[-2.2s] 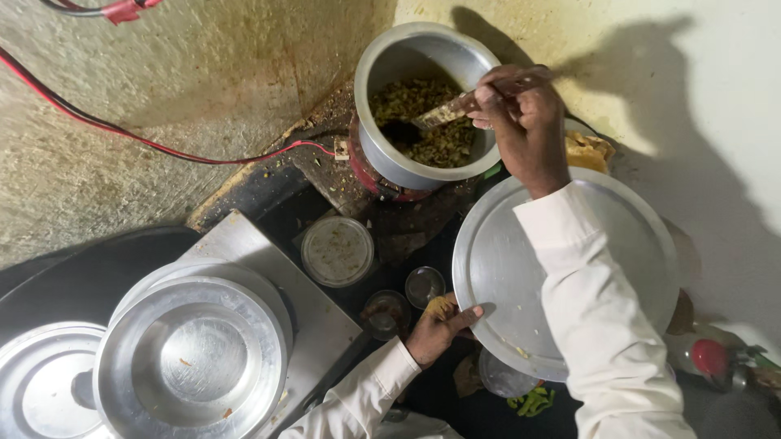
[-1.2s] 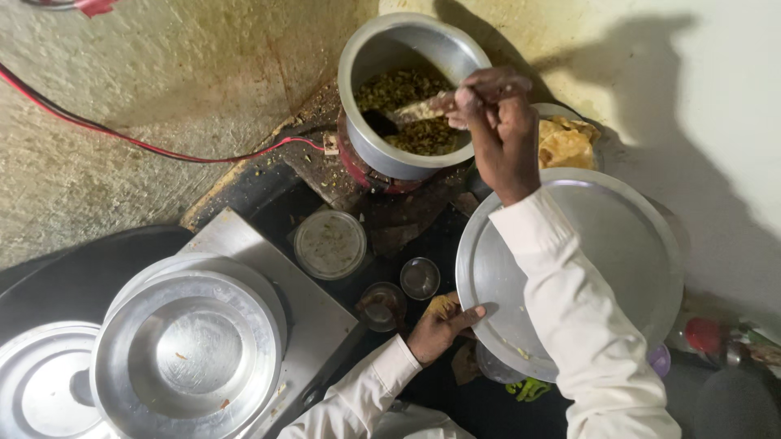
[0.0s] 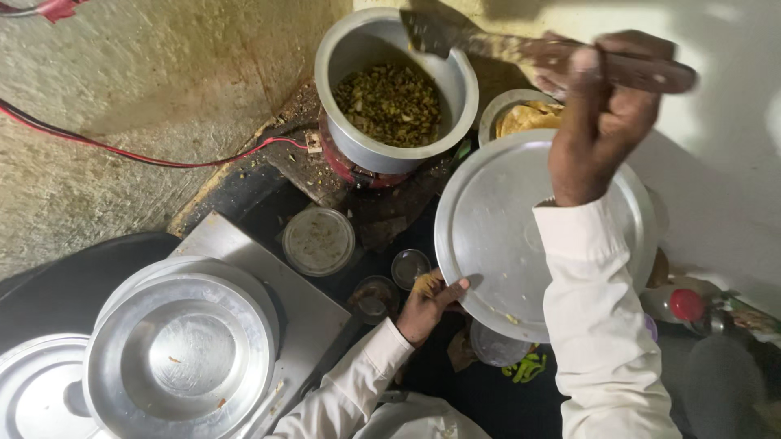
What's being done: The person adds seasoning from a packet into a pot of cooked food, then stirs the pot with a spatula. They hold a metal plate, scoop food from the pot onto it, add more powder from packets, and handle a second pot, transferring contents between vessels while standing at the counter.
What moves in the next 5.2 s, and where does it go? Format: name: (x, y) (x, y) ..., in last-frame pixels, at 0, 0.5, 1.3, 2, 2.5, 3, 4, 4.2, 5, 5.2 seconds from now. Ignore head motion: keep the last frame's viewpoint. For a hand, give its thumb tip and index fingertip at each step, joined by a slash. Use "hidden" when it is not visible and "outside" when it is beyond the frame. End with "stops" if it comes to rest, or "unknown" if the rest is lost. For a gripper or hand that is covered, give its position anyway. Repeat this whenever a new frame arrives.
wooden-handled metal spatula: (535, 52) (664, 48) (593, 325) (529, 361) stops
large round metal plate: (543, 235) (494, 166) (392, 116) stops
left hand: (464, 283)/(472, 279) (434, 244)/(443, 233) (445, 313)/(443, 305) outside outside outside outside outside outside outside
right hand: (572, 67)/(575, 54) (741, 104)/(746, 85) (646, 402)/(627, 383) (567, 417)/(558, 404) outside outside outside outside outside outside

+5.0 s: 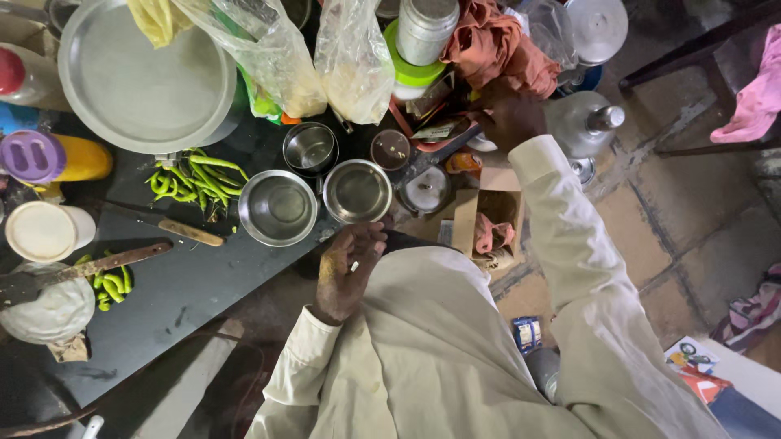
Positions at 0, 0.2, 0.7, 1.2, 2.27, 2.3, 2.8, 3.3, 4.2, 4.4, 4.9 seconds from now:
red seasoning packet: hidden (461, 108) (472, 100) hidden (273, 173) (252, 182) (84, 322) (50, 345) outside outside outside
left hand: (379, 246)/(378, 226) (373, 248)/(373, 228) (373, 249)/(372, 229) (374, 255)/(373, 235) (281, 198)/(281, 191) (264, 207)/(265, 199) (83, 350)/(86, 338) outside outside outside outside
right hand: (472, 115)/(475, 104) (481, 106)/(484, 96) (495, 95)/(493, 92) (469, 118)/(464, 109) (290, 191)/(280, 162) (272, 205)/(261, 179) (109, 320)/(117, 306) (101, 305)/(92, 308) outside outside outside

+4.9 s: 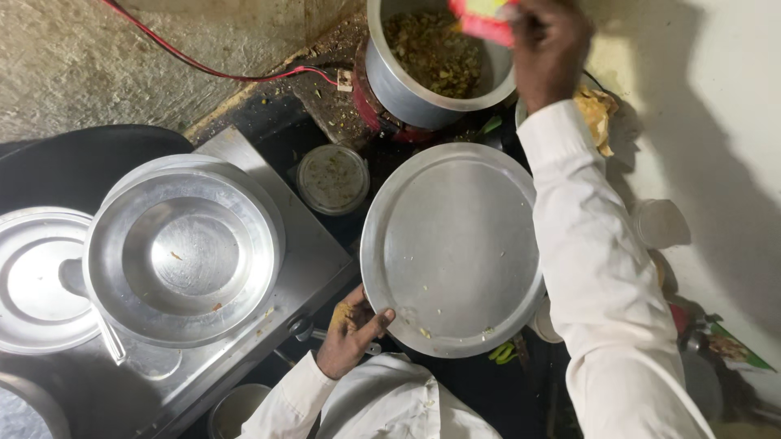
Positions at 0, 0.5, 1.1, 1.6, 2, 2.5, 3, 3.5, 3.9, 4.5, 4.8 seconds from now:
large round metal plate: (456, 250) (465, 254) (479, 260) (482, 266) (482, 269) (473, 273) (479, 280) (478, 289) (472, 291) (465, 296) (465, 297)
red seasoning packet: (486, 17) (500, 18) (494, 11) (469, 27) (471, 18) (481, 67) (516, 22) (501, 20) (495, 23) (517, 55) (564, 24)
left hand: (392, 315)/(393, 294) (396, 315)/(401, 291) (405, 314)/(410, 293) (406, 318)/(412, 294) (404, 319)/(411, 297) (398, 322)/(405, 297) (400, 323)/(406, 303) (400, 330)/(406, 309) (395, 332)/(401, 310) (390, 335)/(396, 314) (388, 336)/(391, 310)
right hand: (513, 9)/(519, 9) (525, 11)/(529, 10) (516, 23)/(522, 21) (492, 30)/(500, 15) (486, 18)/(499, 18) (517, 57)/(527, 57) (521, 50)/(539, 41) (521, 22)/outside (509, 16)/(530, 8) (536, 47)/(552, 32) (541, 53)/(555, 37)

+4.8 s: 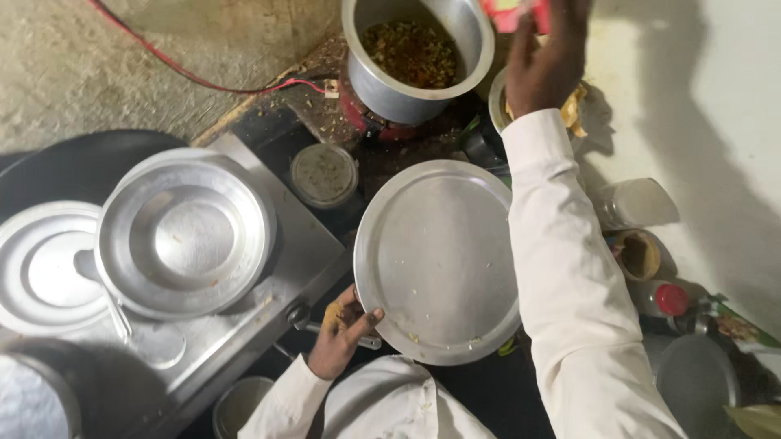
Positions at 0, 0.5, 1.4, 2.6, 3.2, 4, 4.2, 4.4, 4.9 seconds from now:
wooden-handled metal spatula: hidden (525, 327) (525, 345) outside outside outside (436, 21) outside outside
large round metal plate: (444, 261) (401, 220) (465, 234) (537, 202) (532, 202) (531, 200) (537, 204) (534, 206) (531, 206)
red seasoning packet: (516, 12) (623, 295) hidden hidden hidden hidden hidden hidden hidden
left hand: (379, 313)/(383, 291) (339, 306)/(332, 282) (383, 285)/(383, 264) (463, 242)/(463, 233) (456, 243)/(458, 234) (458, 236)/(462, 226) (462, 237)/(465, 228) (458, 237)/(460, 227) (454, 236)/(456, 228)
right hand: (500, 41)/(510, 25) (629, 307)/(632, 293) (515, 354)/(525, 337) outside outside outside (473, 0)/outside outside outside

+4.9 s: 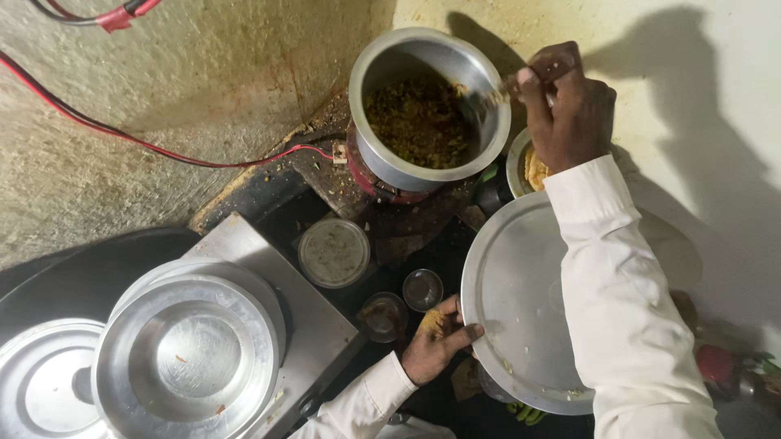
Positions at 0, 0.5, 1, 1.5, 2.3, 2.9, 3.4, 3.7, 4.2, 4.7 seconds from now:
wooden-handled metal spatula: (506, 90) (464, 64) (483, 71) (467, 65) (506, 84) (453, 109) (483, 111) (484, 94) (499, 74) (519, 102)
large round metal plate: (565, 300) (565, 307) (566, 308) (569, 317) (560, 312) (564, 316) stops
left hand: (480, 330)/(481, 319) (481, 333)/(483, 321) (477, 338)/(481, 323) (481, 346)/(485, 331) stops
right hand: (523, 71)/(528, 75) (487, 67)/(487, 64) (493, 54)/(491, 54) (488, 57)/(486, 58) (533, 68)/(533, 63) (489, 88)/(485, 91) (532, 80)/(533, 74) (509, 77)/(511, 68) (504, 63)/(504, 63) (540, 78)/(541, 79)

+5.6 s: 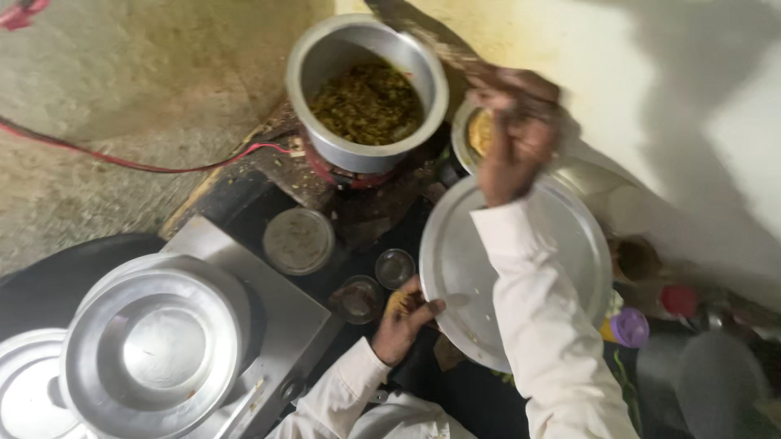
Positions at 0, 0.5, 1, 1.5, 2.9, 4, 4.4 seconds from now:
wooden-handled metal spatula: (458, 57) outside (589, 385) (618, 415) stops
large round metal plate: (516, 271) (460, 252) (477, 250) (554, 314) (515, 320) (518, 324) (535, 332)
smaller round metal lid: (722, 385) (722, 385) (722, 385) (722, 385) (722, 385) outside outside
left hand: (437, 307)/(441, 290) (386, 315)/(385, 293) (404, 333)/(400, 306) (491, 390)/(484, 342) (437, 367)/(440, 342) (440, 365)/(444, 342) (458, 375)/(463, 347)
right hand: (498, 91)/(503, 71) outside (595, 424)/(583, 409) outside outside outside outside

